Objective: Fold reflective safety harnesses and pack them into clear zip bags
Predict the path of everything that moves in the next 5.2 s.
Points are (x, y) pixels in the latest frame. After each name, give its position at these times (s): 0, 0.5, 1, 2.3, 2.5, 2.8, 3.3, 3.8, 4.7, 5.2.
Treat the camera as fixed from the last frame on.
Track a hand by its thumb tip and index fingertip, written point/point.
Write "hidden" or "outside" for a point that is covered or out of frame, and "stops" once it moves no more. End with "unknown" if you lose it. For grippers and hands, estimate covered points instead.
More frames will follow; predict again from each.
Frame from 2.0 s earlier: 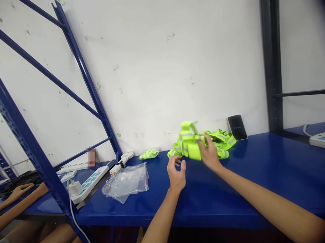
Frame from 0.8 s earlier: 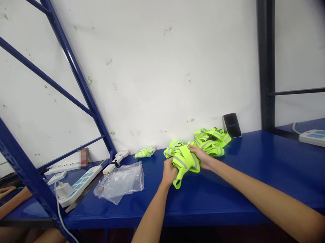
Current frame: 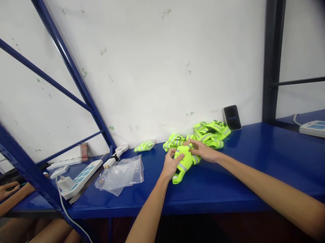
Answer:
neon yellow reflective harness: (184, 161) (183, 158) (183, 147) (183, 156) (180, 156) (182, 154) (186, 152) (181, 152) (183, 156) (186, 162)
clear zip bag: (124, 172) (124, 172) (124, 172) (124, 172) (125, 172) (140, 165) (164, 159) (163, 161) (164, 162) (162, 164)
left hand: (184, 156)/(179, 153) (178, 150)/(178, 148) (176, 148)/(175, 142) (152, 170)/(151, 153) (141, 184)/(141, 159) (154, 171)/(152, 155) (193, 163)/(185, 142) (188, 166)/(178, 145) (191, 169)/(181, 148) (190, 171)/(184, 151)
right hand: (187, 152)/(185, 148) (182, 151)/(182, 145) (187, 136)/(189, 138) (180, 147)/(181, 145) (180, 146)/(181, 145) (182, 143)/(184, 143) (185, 140)/(187, 140) (182, 145)/(181, 143) (180, 148)/(180, 146) (183, 159)/(177, 155)

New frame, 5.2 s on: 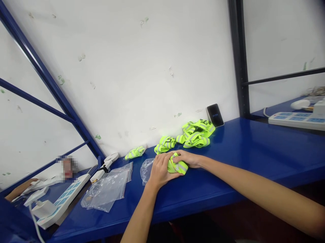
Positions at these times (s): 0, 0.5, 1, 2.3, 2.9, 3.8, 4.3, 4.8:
neon yellow reflective harness: (177, 164) (173, 165) (171, 166) (158, 168) (157, 173) (164, 171) (164, 169) (162, 163)
clear zip bag: (152, 170) (156, 167) (157, 168) (156, 168) (157, 173) (162, 171) (163, 169) (161, 163)
left hand: (181, 173)/(174, 154) (182, 173)/(174, 152) (176, 171)/(172, 155) (179, 169)/(175, 153) (168, 153)/(163, 155) (167, 158)/(168, 164) (174, 162)/(176, 162) (167, 152)/(169, 152)
right hand: (173, 162)/(167, 158) (169, 160)/(162, 157) (172, 166)/(166, 163) (170, 165)/(172, 165) (173, 164)/(168, 158) (175, 171)/(177, 171) (176, 167)/(179, 168) (171, 152)/(176, 161)

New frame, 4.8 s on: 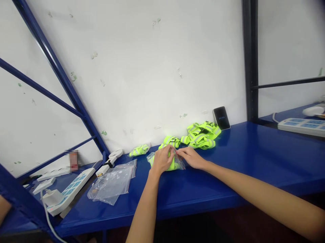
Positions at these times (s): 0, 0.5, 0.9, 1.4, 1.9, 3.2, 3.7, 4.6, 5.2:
right hand: (176, 151)/(181, 160) (175, 152)/(172, 155) (174, 153)/(173, 155) (175, 152)/(173, 155) (175, 153)/(174, 155) (175, 154)/(176, 158) (176, 153)/(174, 156) (175, 157)/(176, 159) (174, 156)/(176, 159)

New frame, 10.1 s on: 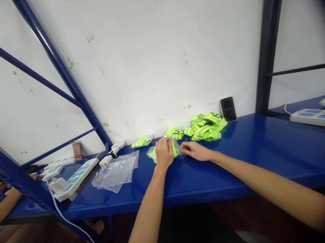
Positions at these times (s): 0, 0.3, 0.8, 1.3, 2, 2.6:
neon yellow reflective harness: (165, 151) (164, 151) (166, 151) (165, 150) (144, 131) (144, 131)
clear zip bag: (165, 150) (164, 150) (166, 151) (163, 150) (144, 130) (144, 130)
left hand: (170, 141)/(172, 140) (168, 141)/(169, 140) (176, 143)/(174, 140) (165, 140)/(167, 137) (159, 150)/(157, 147) (160, 151)/(160, 149)
right hand: (182, 151)/(183, 153) (181, 150)/(182, 153) (179, 147)/(180, 151) (173, 144)/(173, 148) (165, 122)/(166, 119) (190, 138)/(191, 134)

